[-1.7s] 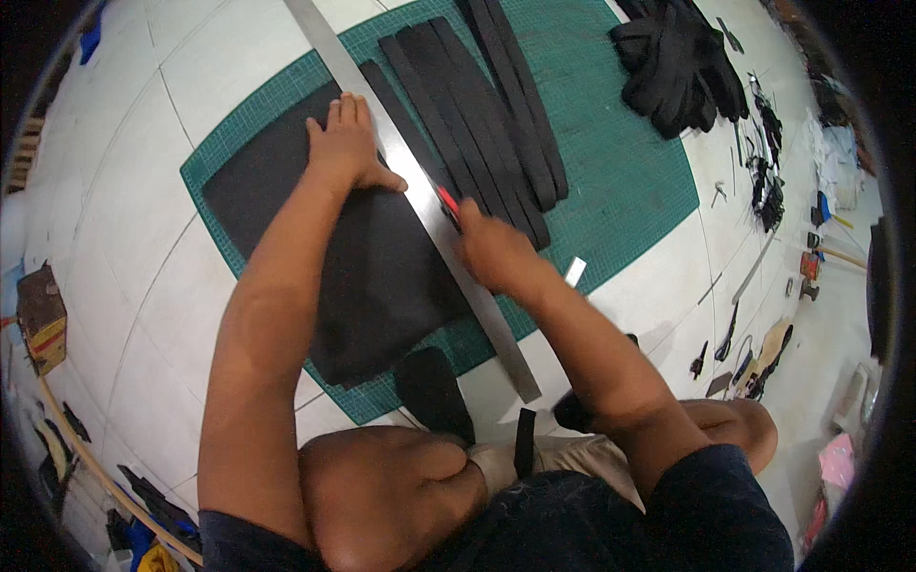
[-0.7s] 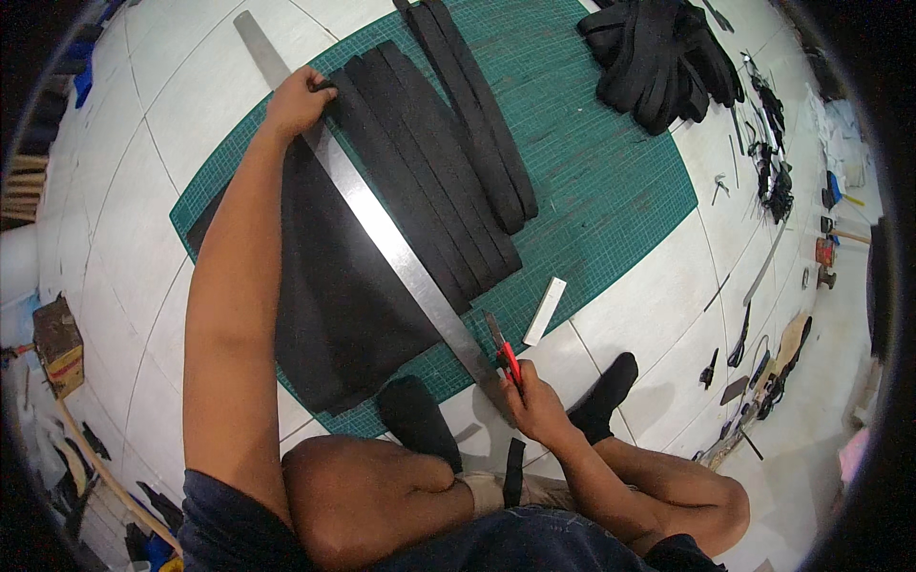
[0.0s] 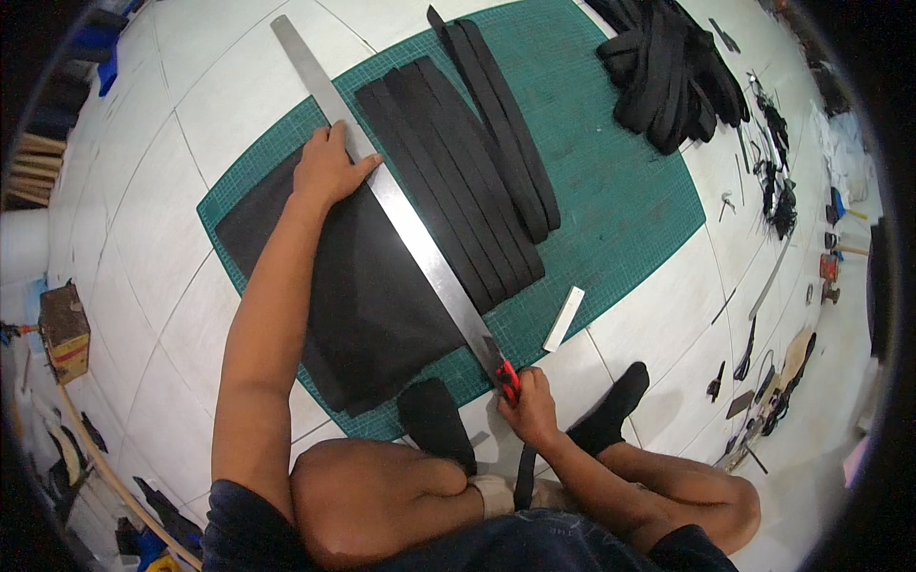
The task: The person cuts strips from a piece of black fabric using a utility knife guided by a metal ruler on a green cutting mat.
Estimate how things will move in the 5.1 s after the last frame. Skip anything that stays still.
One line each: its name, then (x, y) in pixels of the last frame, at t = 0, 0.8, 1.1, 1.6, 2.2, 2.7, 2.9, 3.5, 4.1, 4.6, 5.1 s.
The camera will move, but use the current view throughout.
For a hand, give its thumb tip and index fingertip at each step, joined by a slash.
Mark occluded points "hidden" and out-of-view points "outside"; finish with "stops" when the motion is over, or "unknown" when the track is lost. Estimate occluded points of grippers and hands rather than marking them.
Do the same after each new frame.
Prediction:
red utility knife: (507, 375) (513, 369) (595, 281) (560, 199) (380, 102) (370, 106) (370, 106) (542, 316) (511, 318) (505, 325) (563, 302)
long metal ruler: (396, 209) (382, 213) (394, 224) (389, 213) (377, 195) (378, 200) (379, 201) (406, 240) (408, 250) (406, 250) (396, 229)
white rectangular spacer block: (564, 319) (564, 319) (554, 310) (493, 243) (360, 147) (362, 148) (365, 149) (501, 347) (493, 345) (491, 343) (527, 338)
left hand: (373, 157)/(340, 126) (361, 190)/(328, 134) (369, 199)/(333, 133) (370, 208)/(336, 135) (370, 210)/(339, 138) (368, 210)/(337, 137) (369, 209)/(338, 136) (367, 206)/(334, 130) (363, 205)/(331, 129) (361, 207)/(328, 130) (370, 209)/(335, 131)
right hand: (502, 400)/(518, 379) (506, 381)/(527, 368) (562, 295)/(587, 296) (510, 229)/(537, 214) (364, 144)/(391, 118) (362, 143)/(387, 122) (364, 144)/(387, 122) (507, 338)/(525, 324) (487, 336)/(511, 327) (485, 340)/(508, 335) (536, 313)/(556, 309)

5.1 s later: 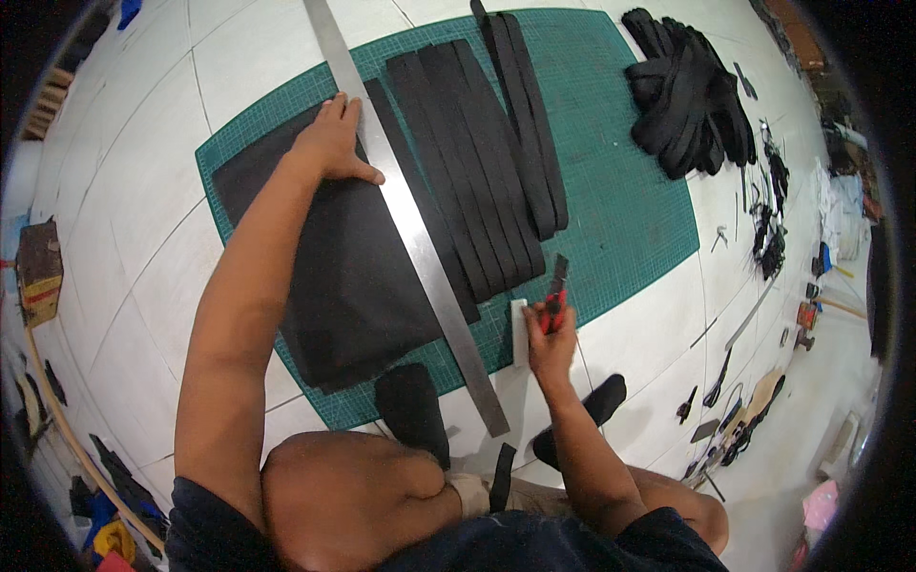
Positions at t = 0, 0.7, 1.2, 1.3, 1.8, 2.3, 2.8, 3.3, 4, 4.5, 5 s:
red utility knife: (554, 303) (382, 110) (390, 135) (423, 199) (504, 361) (377, 99) (390, 127) (490, 210) (484, 266) (374, 117) (376, 110)
black fabric strip: hidden hidden hidden (408, 206) (408, 206) (408, 206) (408, 206) (408, 206) (421, 175) (420, 210) (420, 210)
left hand: (375, 181)/(353, 97) (382, 200)/(356, 108) (383, 202)/(358, 107) (383, 201)/(356, 105) (381, 195)/(355, 103) (384, 202)/(360, 109) (386, 197)/(361, 106) (386, 191)/(357, 104) (378, 88)/(367, 67) (364, 168)/(349, 102) (364, 168)/(352, 104)
right hand: (527, 310)/(546, 309) (386, 144)/(402, 134) (399, 174)/(413, 158) (428, 237)/(442, 220) (511, 389)/(524, 376) (378, 128)/(398, 121) (389, 159)/(408, 143) (486, 246)/(501, 242) (478, 291)/(492, 284) (378, 148)/(393, 138) (379, 143)/(394, 128)

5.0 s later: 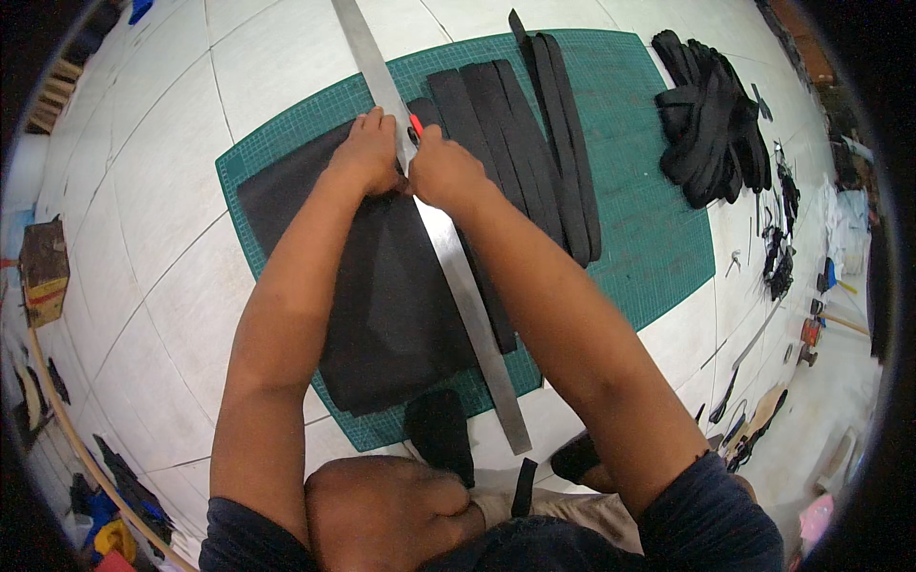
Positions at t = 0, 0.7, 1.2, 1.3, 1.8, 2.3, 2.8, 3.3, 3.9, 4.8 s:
red utility knife: (417, 127) (521, 385) (575, 360) (586, 347) (686, 312) (619, 250) (586, 264) (599, 281) (699, 322) (641, 422)
long metal ruler: (435, 222) (435, 222) (434, 226) (421, 224) (404, 237) (414, 250) stops
black fabric strip: (468, 250) (468, 250) (478, 234) (469, 230) (448, 223) (448, 223) (448, 223) (448, 223) hidden hidden
left hand: (400, 185)/(388, 118) (397, 178)/(381, 110) (417, 112)/(402, 90) (409, 106)/(397, 91) (391, 78)/(376, 67) (380, 268)/(368, 267) (391, 355)/(371, 348) (348, 343)/(339, 322) (361, 279)/(361, 249) (469, 196)/(491, 156)
right hand: (419, 163)/(434, 147) (532, 413)/(541, 405) (569, 384)/(581, 380) (583, 372)/(594, 367) (689, 336)/(698, 324) (614, 269)/(606, 266) (583, 287)/(582, 265) (595, 307)/(601, 283) (687, 340)/(694, 328) (640, 427)/(640, 423)

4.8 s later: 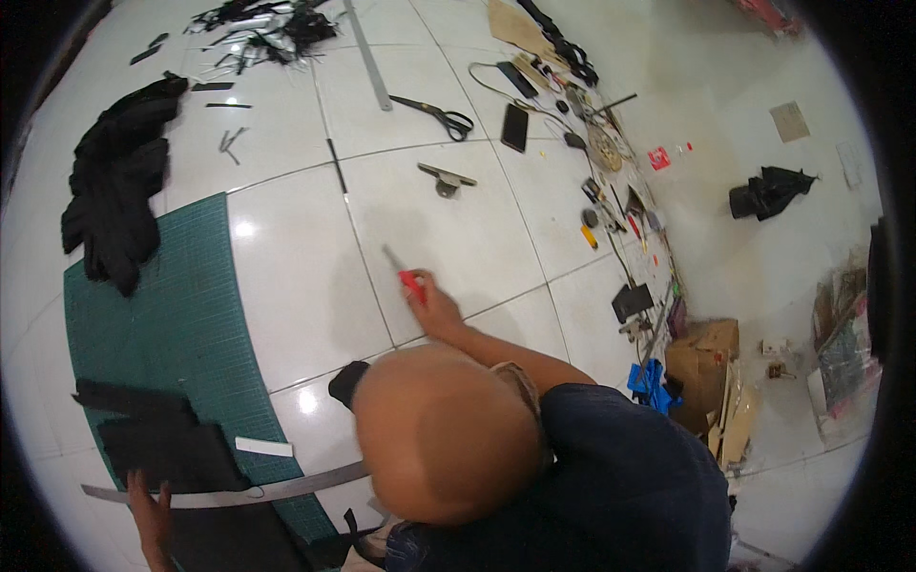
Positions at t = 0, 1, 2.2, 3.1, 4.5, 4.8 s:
red utility knife: (409, 282) (583, 150) (565, 154) (571, 149) (555, 151) (583, 149)
left hand: (165, 486)/(144, 465) (383, 185)/(370, 169) (379, 196)/(366, 179) stops
right hand: (412, 289)/(417, 276) (574, 148)/(581, 156) (564, 151)/(568, 155) (560, 147)/(569, 151) (555, 148)/(564, 156) (567, 148)/(586, 158)

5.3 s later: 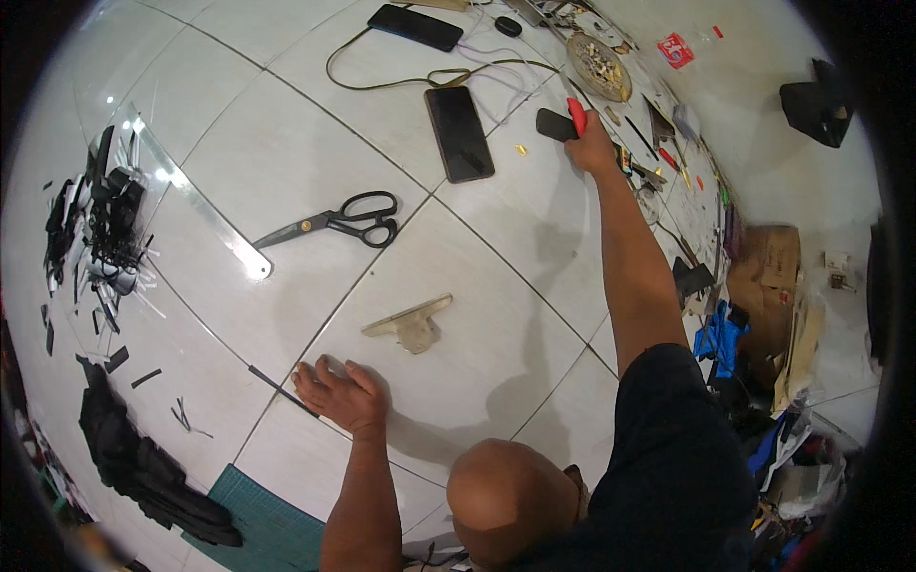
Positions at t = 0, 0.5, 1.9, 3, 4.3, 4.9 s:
red utility knife: (577, 114) (557, 184) (565, 187) outside (387, 553) (407, 555)
white rectangular spacer block: hidden hidden hidden outside (394, 554) (423, 556)
left hand: (349, 365)/(319, 359) (349, 365)/(320, 358) (341, 362)/(315, 356) outside outside outside
right hand: (564, 142)/(586, 124) (566, 163)/(555, 179) (527, 211)/(545, 186) outside (400, 558)/(391, 548) (419, 563)/(416, 549)

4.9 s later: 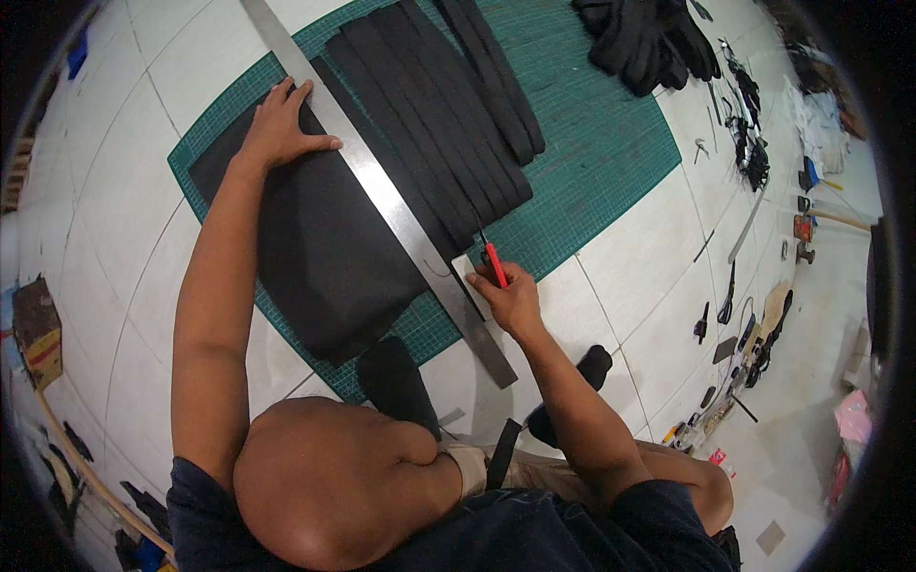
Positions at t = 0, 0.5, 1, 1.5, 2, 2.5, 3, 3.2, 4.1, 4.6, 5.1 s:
red utility knife: (494, 263) (498, 261) (490, 259) (463, 109) (345, 42) (337, 49) (358, 36) (363, 43) (549, 192) (487, 267) (487, 255)
long metal ruler: (374, 180) (376, 184) (370, 183) (361, 157) (351, 144) (347, 143) (358, 147) (350, 153) (368, 171) (377, 194) (383, 194)
white rectangular spacer block: (471, 285) (470, 282) (465, 282) (428, 169) (342, 94) (339, 96) (348, 93) (334, 92) (514, 208) (464, 281) (465, 279)
left hand: (334, 147)/(305, 82) (335, 146)/(305, 82) (330, 147)/(302, 84) (319, 109)/(302, 85) (317, 115)/(302, 90) (316, 118)/(302, 93) (320, 116)/(305, 91) (313, 113)/(299, 89) (341, 162)/(299, 85) (333, 158)/(295, 81) (334, 155)/(295, 79)
right hand: (471, 278)/(485, 275) (464, 280)/(488, 261) (461, 282)/(482, 262) (416, 155)/(441, 135) (331, 80)/(354, 65) (328, 84)/(347, 70) (343, 75)/(360, 61) (353, 76)/(372, 64) (519, 200)/(519, 203) (466, 285)/(484, 283) (462, 269)/(480, 256)

